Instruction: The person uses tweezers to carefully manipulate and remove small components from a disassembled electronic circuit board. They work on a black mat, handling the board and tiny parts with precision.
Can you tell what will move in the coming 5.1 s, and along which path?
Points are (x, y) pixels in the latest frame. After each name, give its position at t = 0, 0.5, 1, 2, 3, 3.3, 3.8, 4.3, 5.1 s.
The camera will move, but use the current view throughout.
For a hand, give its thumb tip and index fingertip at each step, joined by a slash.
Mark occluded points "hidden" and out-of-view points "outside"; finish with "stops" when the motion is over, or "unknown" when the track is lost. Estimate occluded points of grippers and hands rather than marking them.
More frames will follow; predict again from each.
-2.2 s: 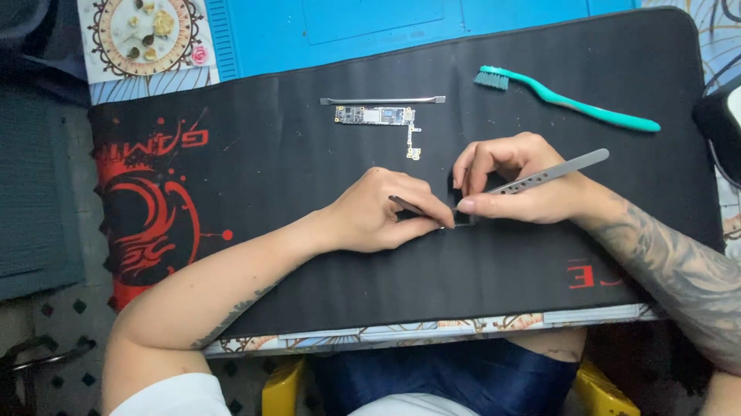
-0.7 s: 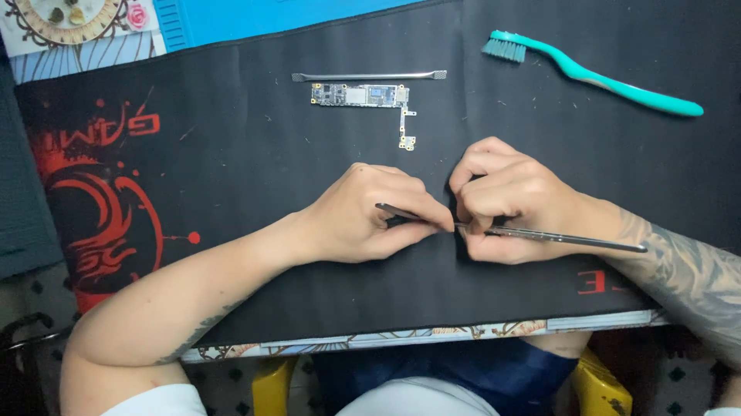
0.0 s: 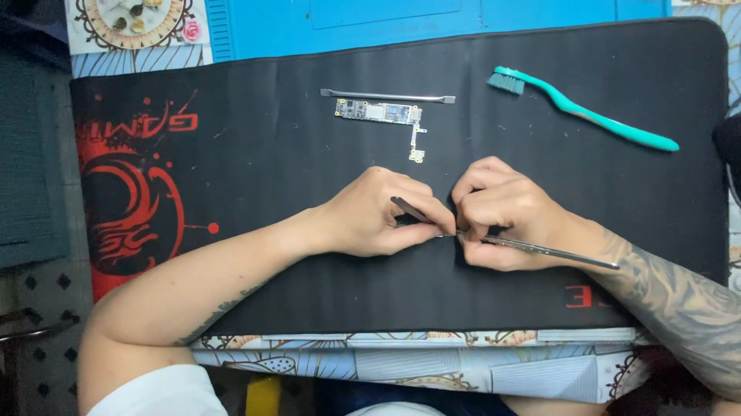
silver perforated tweezers: (537, 250) (539, 246) (537, 245) (506, 218) (544, 257) (527, 248) (531, 249) (535, 257) (534, 261)
thin black tweezers: (415, 213) (413, 214) (414, 217) (412, 220) (406, 215) (402, 224) stops
dark L-shaped circuit board: hidden hidden (495, 125) (397, 273) (462, 221) (448, 209) (452, 207) (455, 215) (454, 216)
left hand: (440, 226)/(454, 232) (438, 223)/(455, 229) (437, 225)/(457, 228) (430, 239)/(440, 246) (444, 223)/(452, 224) (433, 219)/(443, 222) (437, 219)/(445, 222) (438, 223)/(449, 229) (436, 222)/(447, 229)
right hand: (454, 236)/(481, 248) (455, 232)/(484, 247) (451, 233)/(487, 243) (469, 161)/(466, 154) (466, 233)/(489, 240) (455, 225)/(481, 238) (462, 224)/(488, 236) (462, 231)/(487, 244) (460, 230)/(492, 246)

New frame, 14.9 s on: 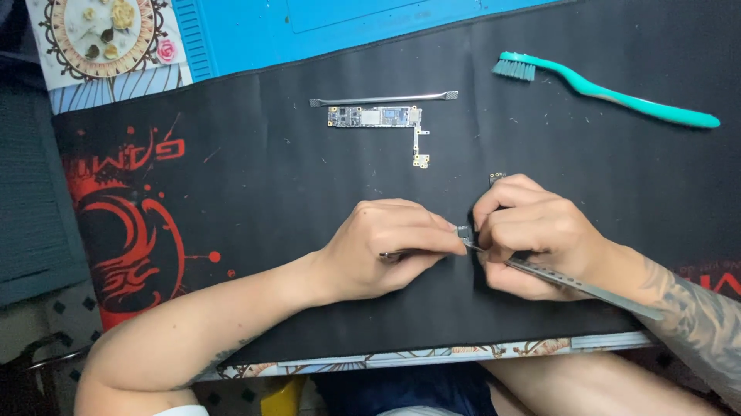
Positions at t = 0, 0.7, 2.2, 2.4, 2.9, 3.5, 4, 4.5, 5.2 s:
silver perforated tweezers: (565, 281) (566, 287) (616, 293) (615, 288) (615, 294) (615, 301) (611, 315) stops
thin black tweezers: (408, 252) (409, 248) (446, 284) (446, 275) stops
dark L-shaped circuit board: (464, 235) (467, 241) (506, 238) (502, 233) (501, 240) (497, 245) stops
left hand: (447, 245)/(459, 249) (446, 247)/(469, 249) (500, 281)/(508, 281) (493, 271)/(504, 268) (494, 273)/(506, 272) (490, 280)/(500, 278) stops
right hand: (476, 252)/(513, 265) (479, 255)/(503, 275) (523, 268)/(565, 284) (518, 269)/(563, 282) (517, 278)/(567, 292) (516, 282)/(568, 295) (515, 287)/(565, 301) stops

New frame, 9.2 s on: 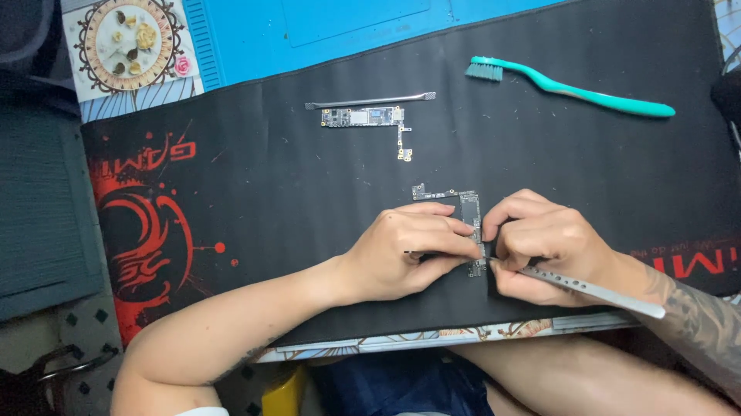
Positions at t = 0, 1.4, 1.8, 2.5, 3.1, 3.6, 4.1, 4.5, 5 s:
silver perforated tweezers: (574, 284) (573, 283) (573, 282) (576, 288) (564, 261) (571, 265) (574, 265) stops
right hand: (488, 262)/(529, 272) (487, 263)/(528, 274) (485, 263)/(526, 273) (487, 265)/(532, 273) (492, 257)/(502, 255) (495, 252)/(526, 263) (501, 255)/(524, 268) (502, 247)/(530, 260) (502, 248)/(526, 262)

